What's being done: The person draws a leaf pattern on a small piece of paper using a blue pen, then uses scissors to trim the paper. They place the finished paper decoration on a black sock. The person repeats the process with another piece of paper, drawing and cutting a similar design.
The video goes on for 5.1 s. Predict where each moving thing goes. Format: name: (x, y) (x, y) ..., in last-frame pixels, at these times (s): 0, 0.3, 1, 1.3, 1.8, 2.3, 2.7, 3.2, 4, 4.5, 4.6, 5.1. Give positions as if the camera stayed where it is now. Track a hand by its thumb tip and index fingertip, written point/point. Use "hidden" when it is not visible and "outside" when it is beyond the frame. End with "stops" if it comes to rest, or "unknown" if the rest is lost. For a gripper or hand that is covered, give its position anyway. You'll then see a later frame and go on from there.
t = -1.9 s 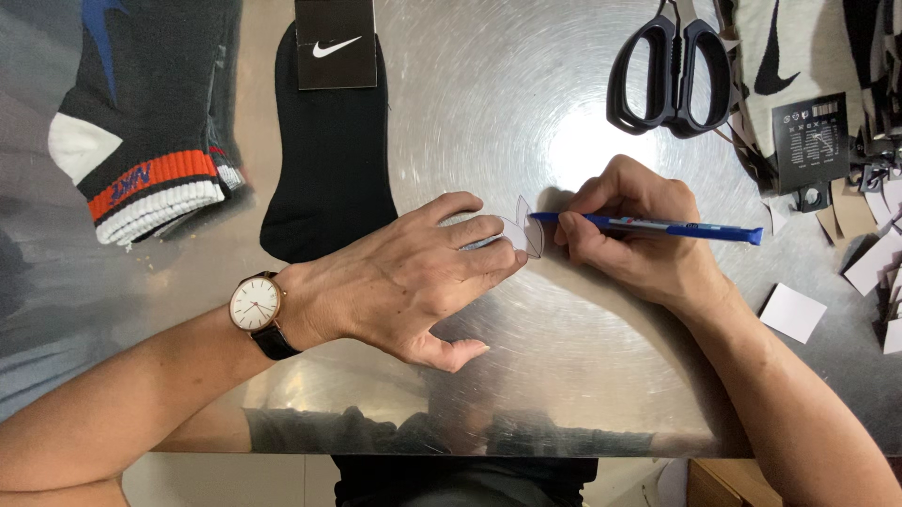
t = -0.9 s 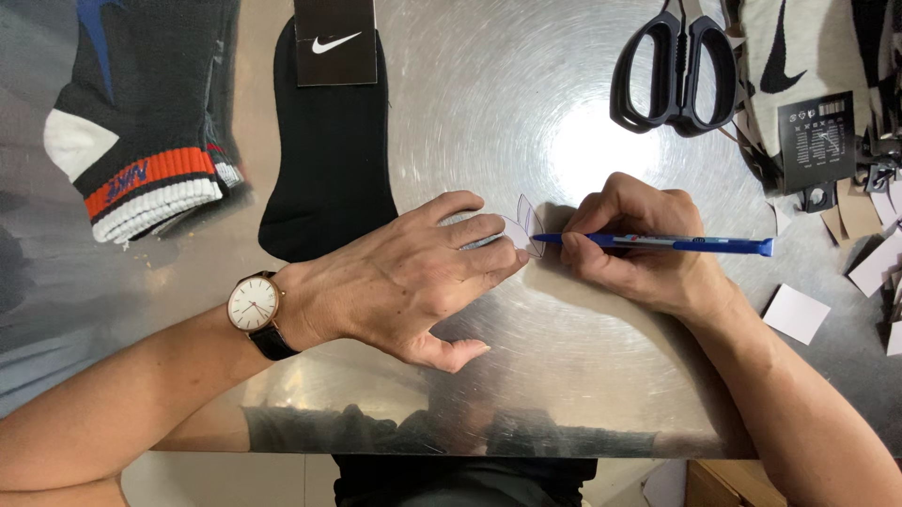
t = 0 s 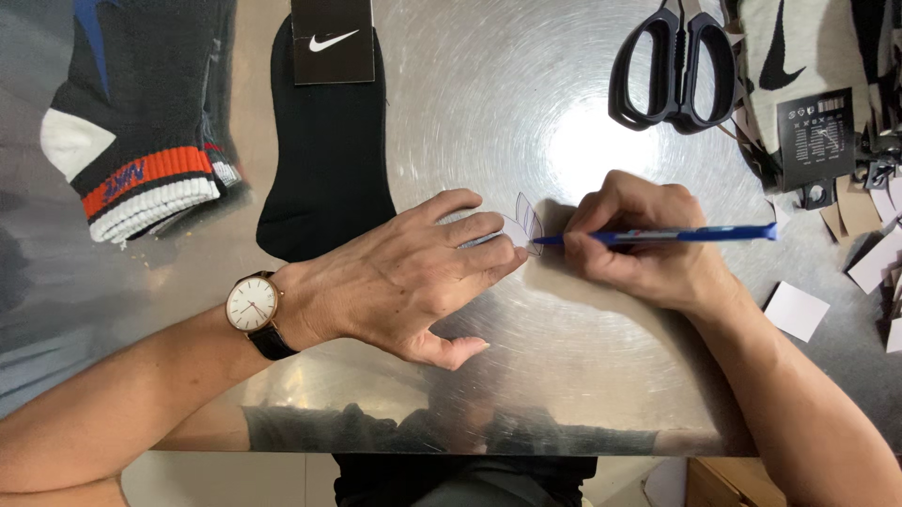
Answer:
blue ballpoint pen: (653, 237) (656, 234) (661, 227) (657, 236) (655, 226) (645, 229) (650, 216) (653, 227) (669, 228) stops
small white paper with leaf drawing: (519, 231) (518, 226) (519, 225) (519, 225) (525, 233) (524, 232) (522, 233) (525, 234) (535, 248) stops
right hand: (571, 238)/(592, 234) (571, 238)/(591, 234) (575, 221)/(599, 218) (573, 238)/(594, 235) (570, 223)/(591, 219) (560, 230)/(584, 224) (567, 207)/(588, 204) (572, 221)/(590, 221) (580, 238)/(601, 238) (581, 238)/(600, 238) (581, 234)/(598, 232) (579, 234)/(596, 231)

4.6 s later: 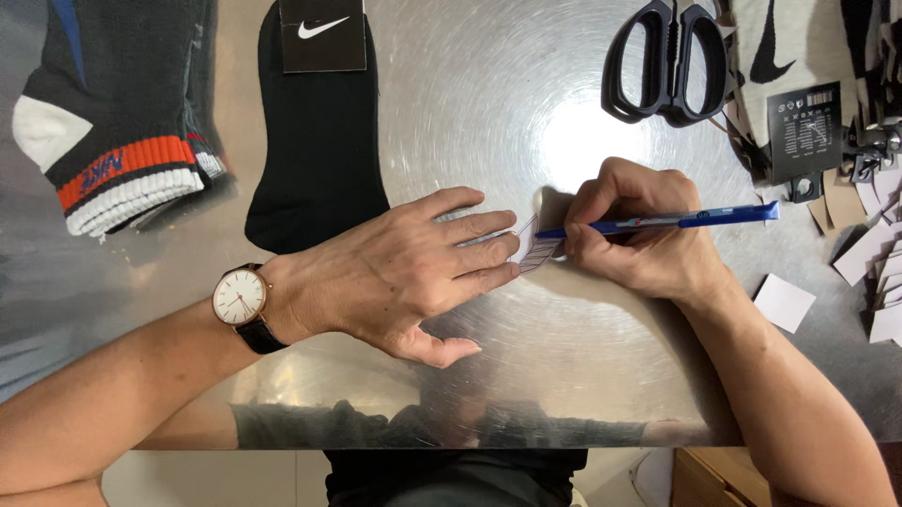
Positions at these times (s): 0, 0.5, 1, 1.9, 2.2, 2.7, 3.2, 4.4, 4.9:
blue ballpoint pen: (657, 223) (653, 224) (655, 229) (646, 227) (645, 237) (641, 238) (641, 236) (637, 245) (634, 240)
right hand: (571, 232)/(589, 230) (570, 232)/(586, 229) (571, 241)/(591, 242) (565, 231)/(579, 226) (560, 248)/(578, 247) (561, 249)/(578, 250) (560, 243)/(573, 241) (556, 253)/(570, 256) (552, 245)/(568, 241)

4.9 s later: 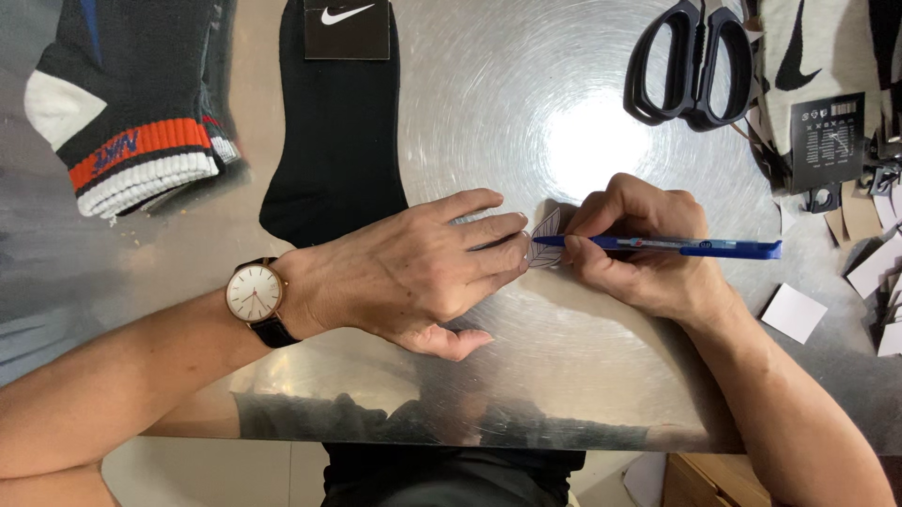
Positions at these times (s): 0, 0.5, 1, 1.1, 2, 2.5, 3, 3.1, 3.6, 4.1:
blue ballpoint pen: (657, 245) (684, 240) (674, 244) (674, 247) (668, 244) (670, 243) (672, 245) (669, 236) (669, 247) (665, 245)
small white paper with leaf drawing: (540, 244) (544, 242) (538, 222) stops
left hand: (483, 341)/(507, 263) (482, 341)/(514, 263) (490, 339)/(527, 254) stops
right hand: (571, 247)/(588, 243) (592, 241)/(609, 241) (592, 239)/(604, 234) (589, 240)/(606, 238) (585, 237)/(600, 238) (585, 233)/(603, 234) (587, 233)/(604, 232) (588, 230)/(606, 230) (585, 238)/(602, 239) (581, 232)/(602, 233)

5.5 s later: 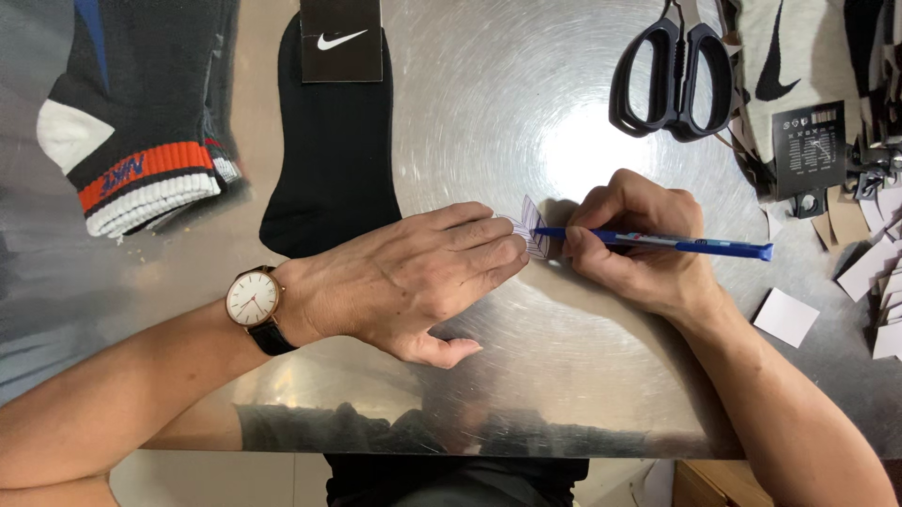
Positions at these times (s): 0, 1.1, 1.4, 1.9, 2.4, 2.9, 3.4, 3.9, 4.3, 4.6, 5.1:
blue ballpoint pen: (653, 241) (651, 234) (653, 236) (647, 239) (647, 230) (647, 229) (675, 210) (672, 210) (655, 238) stops
small white paper with leaf drawing: (527, 232) (527, 231) (527, 231) (528, 232) (528, 231) (528, 230) (530, 225) (535, 251) stops
left hand: (471, 350)/(515, 255) (472, 349)/(514, 255) (472, 350)/(516, 252) (472, 350)/(507, 261) (473, 347)/(509, 257) (474, 348)/(510, 258) (475, 350)/(527, 248) (474, 354)/(516, 274) stops
right hand: (572, 233)/(592, 234) (574, 220)/(594, 223) (574, 218)/(594, 221) (569, 226)/(590, 226) (569, 219)/(589, 217) (569, 217)/(590, 218) (599, 196)/(612, 195) (593, 219)/(603, 223) (570, 248)/(591, 248) (568, 243)/(592, 243) (571, 239)/(593, 238)

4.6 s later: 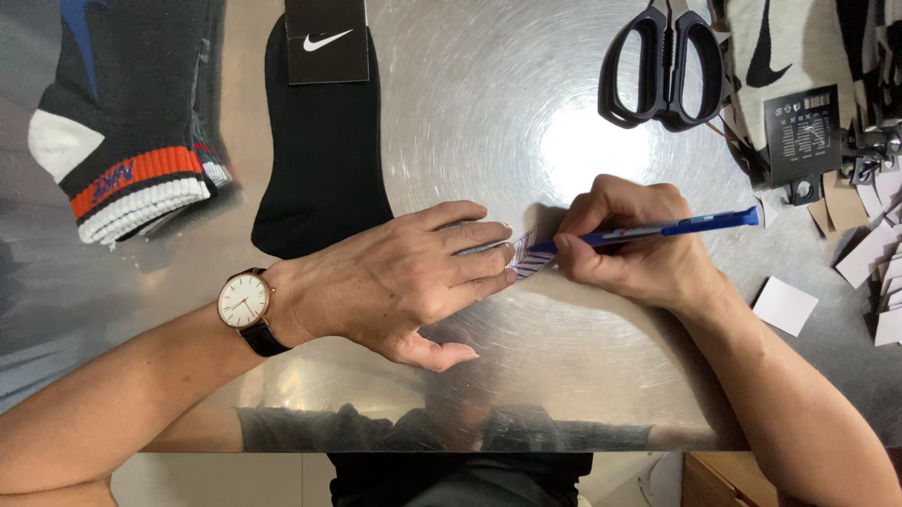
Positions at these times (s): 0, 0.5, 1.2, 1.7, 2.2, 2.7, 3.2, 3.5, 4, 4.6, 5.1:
blue ballpoint pen: (643, 232) (646, 229) (646, 234) (636, 246) (640, 239) (636, 244) (637, 245) (639, 240) (640, 246) (629, 250) (627, 246)
left hand: (464, 357)/(505, 278) (465, 358)/(504, 277) (464, 359)/(503, 277) (462, 357)/(493, 280) (462, 357)/(496, 280) (463, 358)/(496, 282) (464, 358)/(496, 282) (465, 358)/(496, 282) (464, 354)/(489, 281) (462, 357)/(474, 287) (461, 355)/(476, 285)
right hand: (558, 242)/(583, 241) (560, 238)/(583, 237) (563, 241)/(588, 244) (552, 257)/(574, 254) (555, 247)/(577, 244) (552, 251)/(576, 250) (551, 248)/(574, 247) (555, 241)/(577, 240) (553, 245)/(576, 245) (545, 257)/(567, 254) (545, 251)/(568, 248)

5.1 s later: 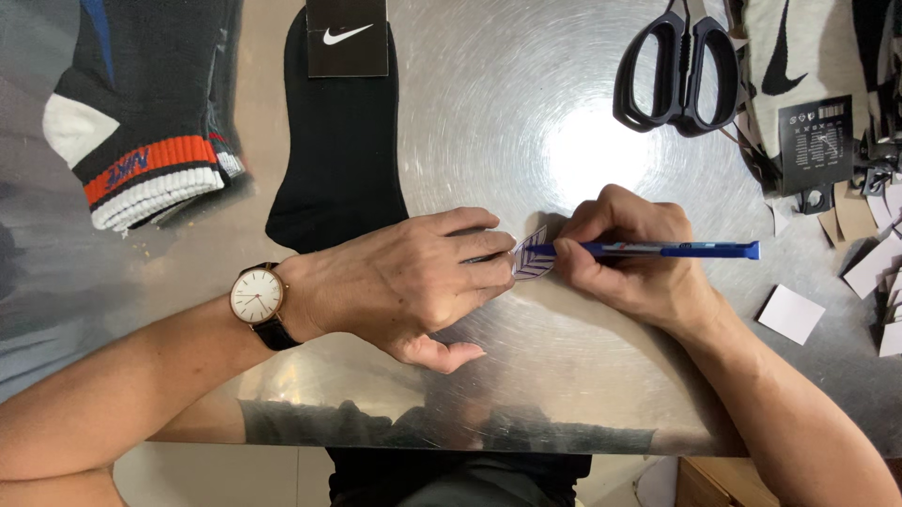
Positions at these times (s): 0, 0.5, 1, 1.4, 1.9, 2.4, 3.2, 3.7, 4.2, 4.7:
blue ballpoint pen: (641, 249) (639, 257) (637, 261) stops
right hand: (558, 252)/(580, 249) (557, 256)/(579, 255) (554, 265)/(578, 265) (549, 269)/(572, 267) (547, 267)/(572, 262) (550, 260)/(572, 257) (549, 264)/(570, 261) stops

